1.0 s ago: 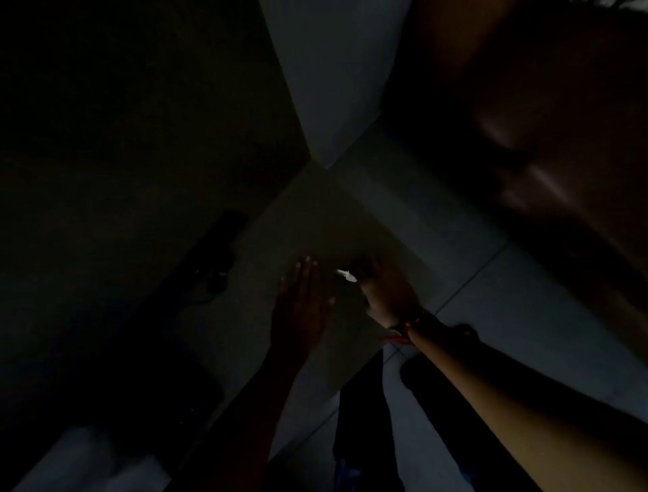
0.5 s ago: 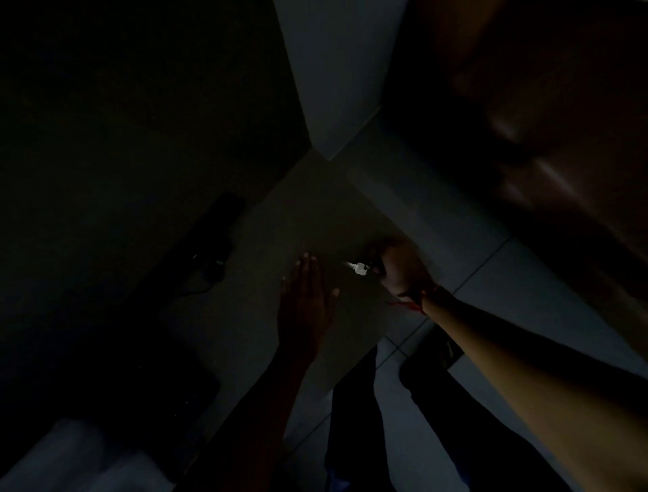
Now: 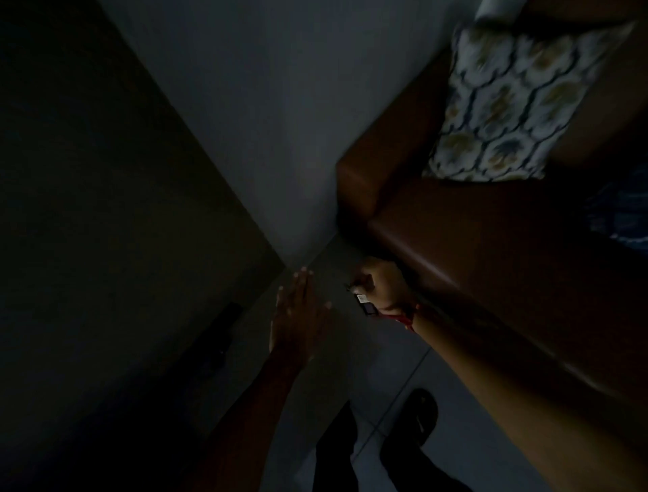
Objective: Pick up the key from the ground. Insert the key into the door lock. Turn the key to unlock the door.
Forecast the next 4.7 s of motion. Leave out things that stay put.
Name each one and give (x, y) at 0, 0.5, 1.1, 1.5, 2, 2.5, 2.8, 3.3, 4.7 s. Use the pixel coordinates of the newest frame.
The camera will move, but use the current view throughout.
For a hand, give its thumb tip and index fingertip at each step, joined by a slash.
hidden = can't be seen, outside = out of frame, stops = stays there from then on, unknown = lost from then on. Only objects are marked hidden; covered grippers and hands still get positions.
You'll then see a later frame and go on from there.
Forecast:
silver key with black tag: (362, 301) (461, 165) hidden hidden hidden hidden hidden hidden hidden
left hand: (324, 303)/(305, 278) (380, 162)/(363, 112) unknown
right hand: (356, 290)/(357, 284) (472, 136)/(464, 121) unknown

